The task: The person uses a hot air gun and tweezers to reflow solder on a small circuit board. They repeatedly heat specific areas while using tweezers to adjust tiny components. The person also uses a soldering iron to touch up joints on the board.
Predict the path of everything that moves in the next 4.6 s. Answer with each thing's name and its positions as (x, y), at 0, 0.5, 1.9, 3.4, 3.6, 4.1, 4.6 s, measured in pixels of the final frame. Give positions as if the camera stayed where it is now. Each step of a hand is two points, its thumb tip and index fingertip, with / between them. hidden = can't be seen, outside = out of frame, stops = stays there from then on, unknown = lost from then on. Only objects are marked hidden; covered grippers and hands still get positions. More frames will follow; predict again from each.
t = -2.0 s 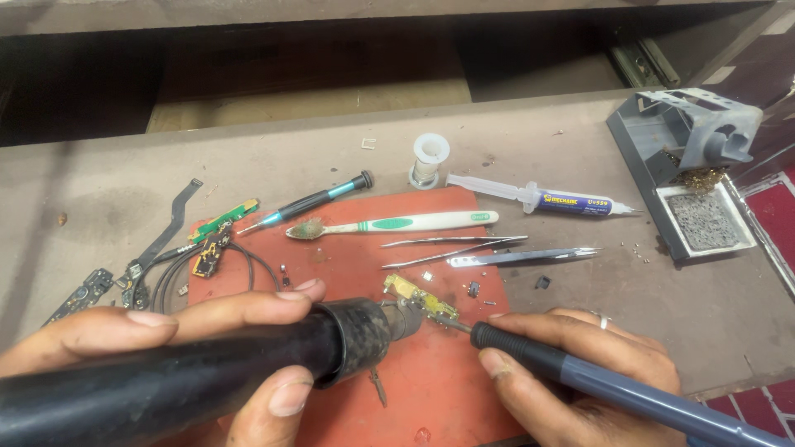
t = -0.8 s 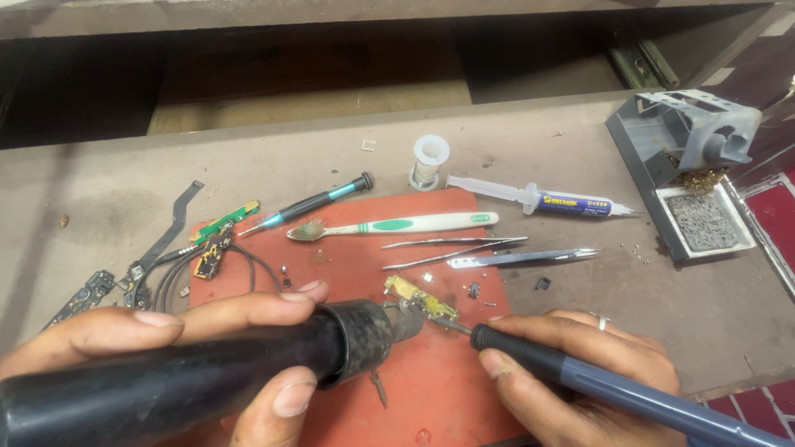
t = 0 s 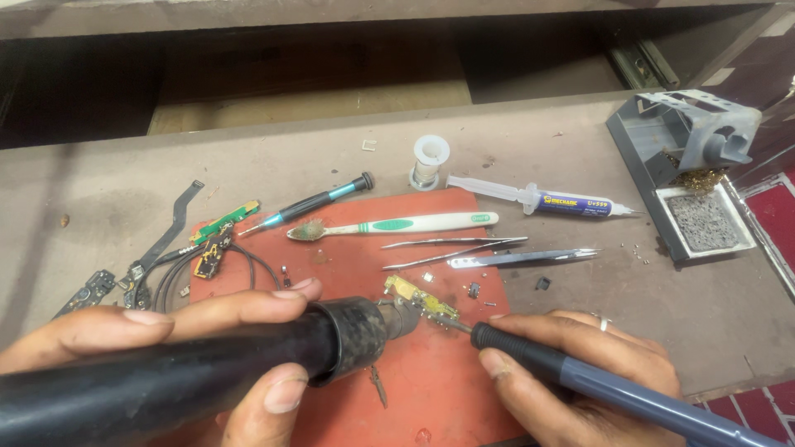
black hot air gun: (209, 374) (192, 366) (329, 361) outside outside outside outside
blue-handled soldering iron: (596, 384) (594, 379) (774, 341) outside outside outside outside
left hand: (286, 344)/(171, 297) (261, 329)/(147, 290) (491, 297)/(278, 211) outside outside outside outside
right hand: (496, 366)/(498, 324) (495, 360)/(499, 311) (701, 323)/(697, 276) outside outside outside outside

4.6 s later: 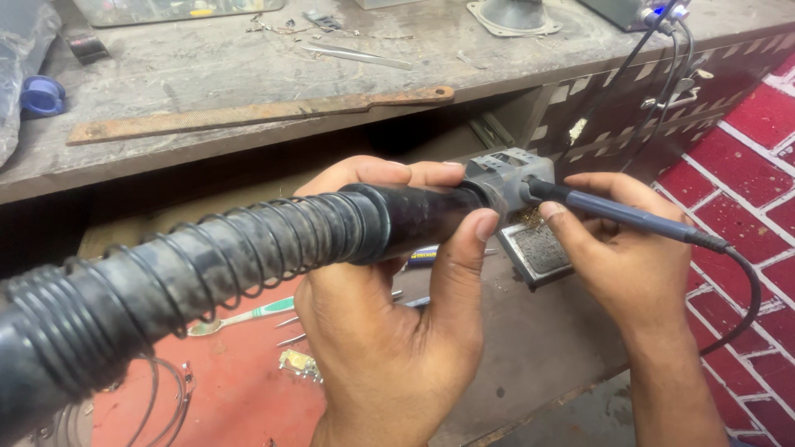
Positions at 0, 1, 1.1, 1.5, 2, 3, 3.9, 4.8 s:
black hot air gun: (416, 219) (411, 213) (407, 217) (335, 252) (187, 322) (92, 363) (129, 418) (129, 424)
blue-handled soldering iron: (602, 207) (613, 204) (590, 187) stops
steel tweezers: (417, 303) (417, 303) (417, 303) (417, 303) (397, 308) (410, 292) (471, 301) (468, 313)
left hand: (485, 215)/(401, 166) (483, 212)/(400, 167) (480, 216)/(392, 169) (426, 243)/(307, 206) (293, 294)/(134, 272) (214, 314)/(31, 310) (221, 395)/(128, 377) (216, 385)/(116, 371)
right hand: (548, 208)/(571, 179) (558, 208)/(576, 197) (561, 214)/(574, 208) (508, 253)/(517, 250) (434, 294)/(423, 279) (439, 290)/(437, 282) (446, 317)/(454, 294) (448, 325)/(449, 310)

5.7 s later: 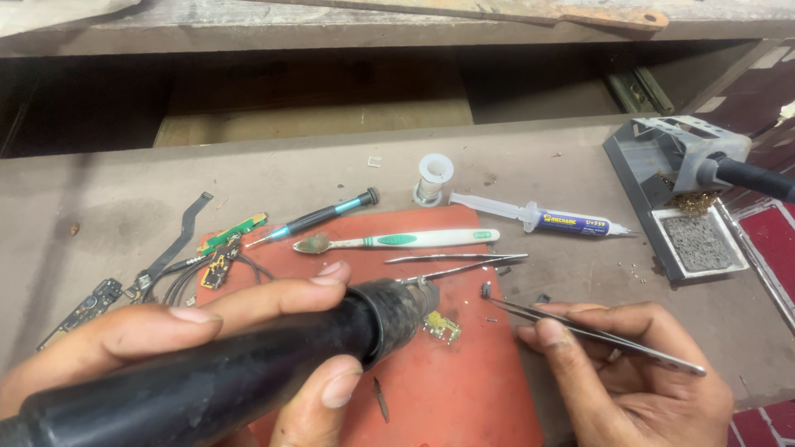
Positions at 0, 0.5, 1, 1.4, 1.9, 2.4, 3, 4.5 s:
black hot air gun: (234, 379) (226, 388) (224, 386) (222, 386) (224, 396) (225, 402) (224, 403) (220, 397)
steel tweezers: (596, 335) (578, 330) (576, 328) (583, 337) (563, 384) (563, 376) (555, 379) (555, 375)
left hand: (320, 354)/(226, 305) (313, 391)/(246, 332) (314, 377)/(234, 331) (324, 352)/(206, 316) (312, 388)/(241, 339) (266, 390)/(247, 349) (242, 382)/(273, 347) (320, 384)/(229, 331)
right hand: (556, 330)/(570, 327) (543, 332)/(552, 322) (546, 335)/(553, 326) (545, 336)/(559, 330) (522, 369)/(542, 367) (521, 367)/(539, 362) (514, 365)/(534, 364) (516, 363)/(531, 361)

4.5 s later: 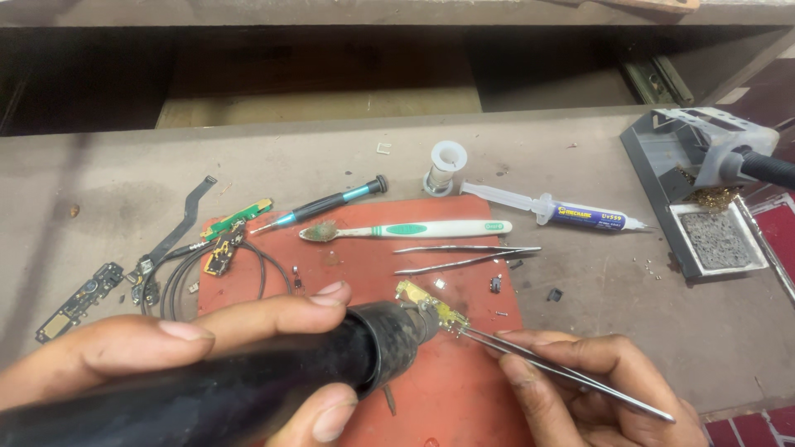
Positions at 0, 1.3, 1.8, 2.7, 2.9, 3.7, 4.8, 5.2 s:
steel tweezers: (566, 374) (586, 376) (577, 381) (583, 389) (567, 400) (560, 393) (549, 397) (553, 391)
left hand: (327, 379)/(233, 322) (314, 387)/(238, 328) (331, 387)/(233, 328) (319, 387)/(244, 338) (322, 391)/(248, 345) (323, 398)/(247, 339) (328, 391)/(235, 323) (323, 384)/(232, 320)
right hand: (525, 361)/(542, 359) (537, 356)/(561, 354) (526, 358)/(552, 358) (536, 364)/(569, 368) (529, 363)/(556, 376) (521, 363)/(551, 374) (514, 366)/(547, 374) (519, 356)/(546, 369)

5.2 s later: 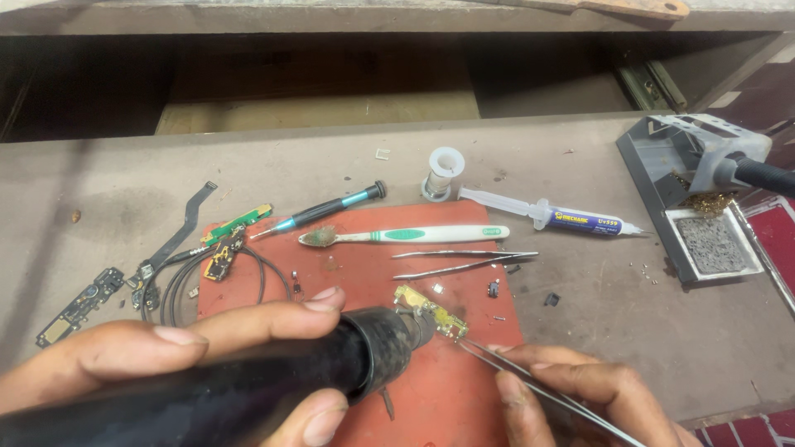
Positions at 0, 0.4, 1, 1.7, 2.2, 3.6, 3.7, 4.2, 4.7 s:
black hot air gun: (216, 395) (219, 391) (223, 390) (238, 389) (264, 389) (268, 395) (267, 394) (260, 398) (246, 390)
left hand: (322, 387)/(232, 323) (316, 388)/(233, 328) (323, 381)/(233, 321) (303, 402)/(250, 338) (348, 376)/(262, 325) (351, 381)/(261, 324) (351, 380)/(262, 327) (347, 382)/(261, 330) (324, 374)/(241, 324)
right hand: (518, 359)/(545, 372) (519, 354)/(543, 363) (515, 356)/(539, 365) (514, 358)/(538, 366) (514, 359)/(537, 368) stops

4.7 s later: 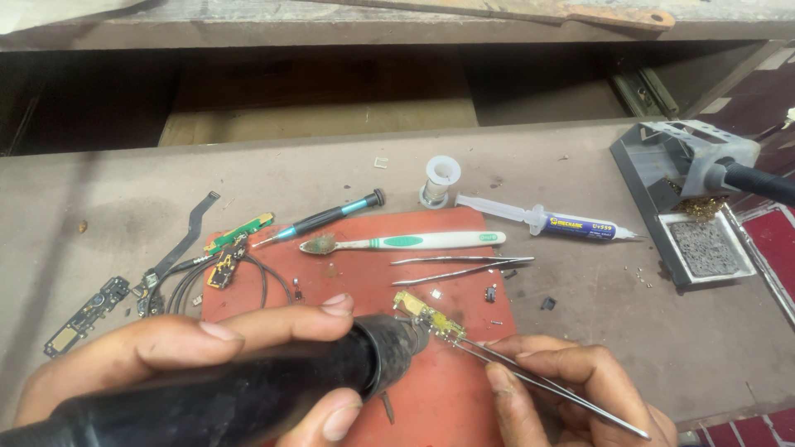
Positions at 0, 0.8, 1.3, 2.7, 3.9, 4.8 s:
black hot air gun: (246, 395) (256, 394) (249, 394) (332, 375) (307, 382) (310, 380)
steel tweezers: (551, 387) (551, 388) (549, 389) (522, 395) (532, 396) (530, 393)
left hand: (322, 379)/(241, 330) (329, 381)/(253, 338) (308, 395)/(261, 321) (224, 341)/(327, 352) (221, 347)/(325, 353) (216, 353)/(327, 354)
right hand: (506, 364)/(526, 370) (504, 362)/(525, 369) (503, 361)/(524, 372) (487, 373)/(523, 380) stops

